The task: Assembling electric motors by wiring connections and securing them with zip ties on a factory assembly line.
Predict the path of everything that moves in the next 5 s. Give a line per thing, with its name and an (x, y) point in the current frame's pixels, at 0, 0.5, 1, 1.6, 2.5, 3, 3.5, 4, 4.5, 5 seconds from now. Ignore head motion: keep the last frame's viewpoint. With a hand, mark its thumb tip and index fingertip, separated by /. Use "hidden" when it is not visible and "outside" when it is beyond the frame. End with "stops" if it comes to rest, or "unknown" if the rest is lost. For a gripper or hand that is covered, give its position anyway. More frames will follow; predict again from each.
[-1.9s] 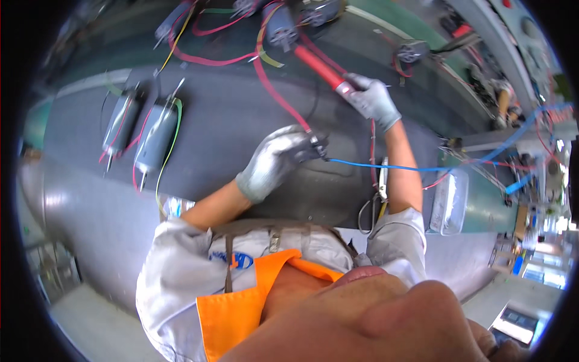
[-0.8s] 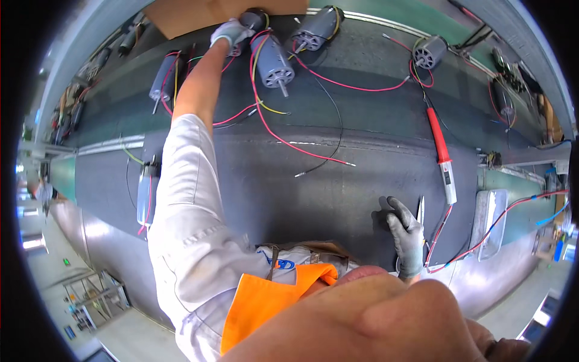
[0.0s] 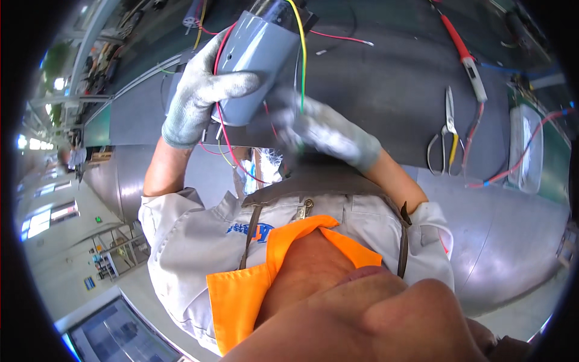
grey electric motor with wires: (256, 63) (368, 102) (343, 98) (330, 102) (349, 119) (348, 116) (347, 121) (349, 124) (353, 125) (356, 131)
white zip tie: hidden hidden hidden hidden hidden hidden (375, 78) (381, 88) (389, 86) (392, 93)
left hand: (254, 76)/(255, 34) (351, 123)/(355, 76) (316, 75)/(316, 80) (321, 66)/(314, 70) (363, 88)/(337, 93) (354, 85)/(326, 102) (363, 83)/(360, 86) (366, 91)/(368, 89) (373, 89)/(374, 87) (386, 94)/(387, 89)
right hand: (310, 121)/(273, 95) (411, 174)/(399, 153) (277, 149)/(279, 133) (516, 134)/(513, 123) (570, 159)/(571, 150) (363, 129)/(367, 117) (386, 97)/(388, 85) (393, 92)/(392, 74) (406, 92)/(404, 74) (398, 95)/(388, 81)

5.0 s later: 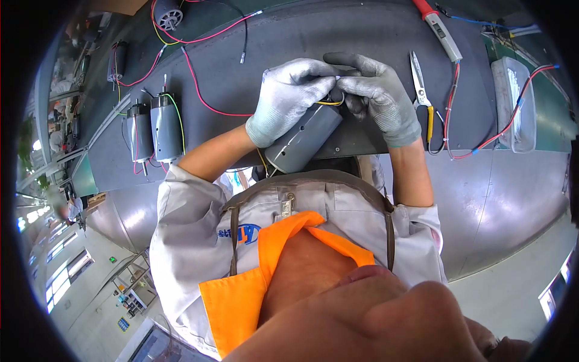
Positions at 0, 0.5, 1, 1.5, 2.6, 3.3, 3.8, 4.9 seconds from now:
blue test lead with clip: (475, 22) (475, 22) (475, 22) (475, 22) (475, 22) (475, 22) (475, 22) (428, 55)
grey electric motor with wires: (305, 134) (311, 133) (309, 139) (309, 140) (314, 135) (299, 62) outside outside
scissors with yellow handle: (422, 101) (422, 101) (422, 101) (422, 101) (383, 136) (415, 110) stops
white zip tie: (337, 79) (350, 83) (347, 97) (353, 92) (330, 78) hidden hidden hidden
left hand: (330, 82)/(331, 75) (318, 90)/(321, 76) (336, 101)/(331, 94) (321, 115)/(332, 98) (334, 39)/(344, 36) (287, 68)/(262, 44) (232, 68)/(238, 67) (261, 47)/(276, 50)
right hand: (343, 81)/(330, 65) (369, 78)/(369, 74) (375, 65)/(355, 66) (376, 56)/(372, 50) (376, 150)/(398, 120) (302, 53)/(311, 54) (476, 51)/(491, 47) (316, 82)/(312, 71)

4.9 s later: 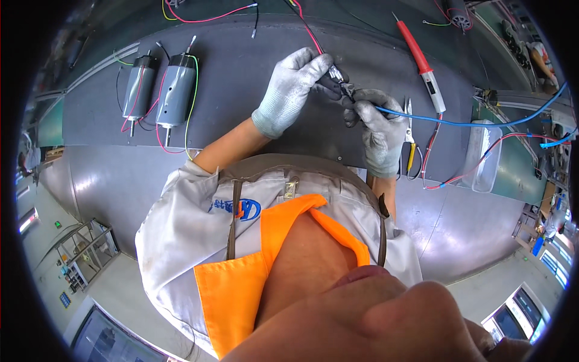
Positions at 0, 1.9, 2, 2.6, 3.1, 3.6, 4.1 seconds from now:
blue test lead with clip: (452, 123) (475, 71) (475, 71) hidden hidden hidden hidden
grey electric motor with wires: outside outside outside outside (265, 51) (332, 99) (340, 106)
left hand: (329, 58)/(335, 64) outside outside outside (274, 77)/(263, 11) (340, 107)/(330, 68) (336, 86)/(326, 82)
right hand: (360, 104)/(358, 94) (415, 93)/(419, 81) (409, 94)/(411, 83) (345, 69)/(342, 54) (237, 147)/(224, 141) (364, 128)/(366, 120) (356, 128)/(371, 100)

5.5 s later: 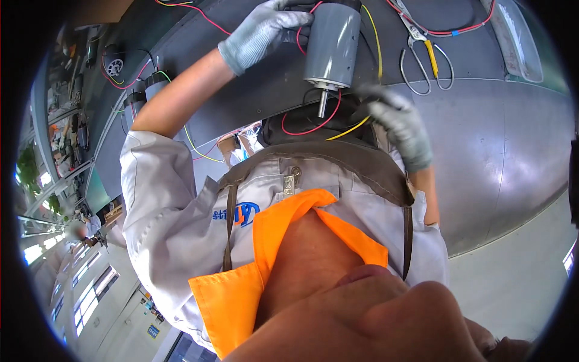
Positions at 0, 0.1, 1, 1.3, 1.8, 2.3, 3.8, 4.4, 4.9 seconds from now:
grey electric motor with wires: (332, 43) (329, 44) (251, 47) (254, 52) (250, 44) (246, 59) (197, 64) (213, 45) (227, 36)
white zip tie: hidden hidden hidden hidden hidden hidden hidden (275, 16) (300, 16)
left hand: (311, 18)/(319, 6) (306, 20)/(309, 6) (232, 14)/(243, 31) (261, 19)/(244, 45) (233, 19)/(234, 49) (257, 52)/(239, 44) (242, 41)/(243, 55) (266, 34)/(270, 29) (294, 23)/(296, 15)
right hand: (369, 109)/(356, 93) (345, 121)/(333, 115) (303, 105)/(283, 96) (184, 171)/(181, 163) (513, 15)/(514, 15) (507, 18)/(508, 15) (269, 66)/(248, 63) (280, 11)/outside (298, 16)/(288, 7)

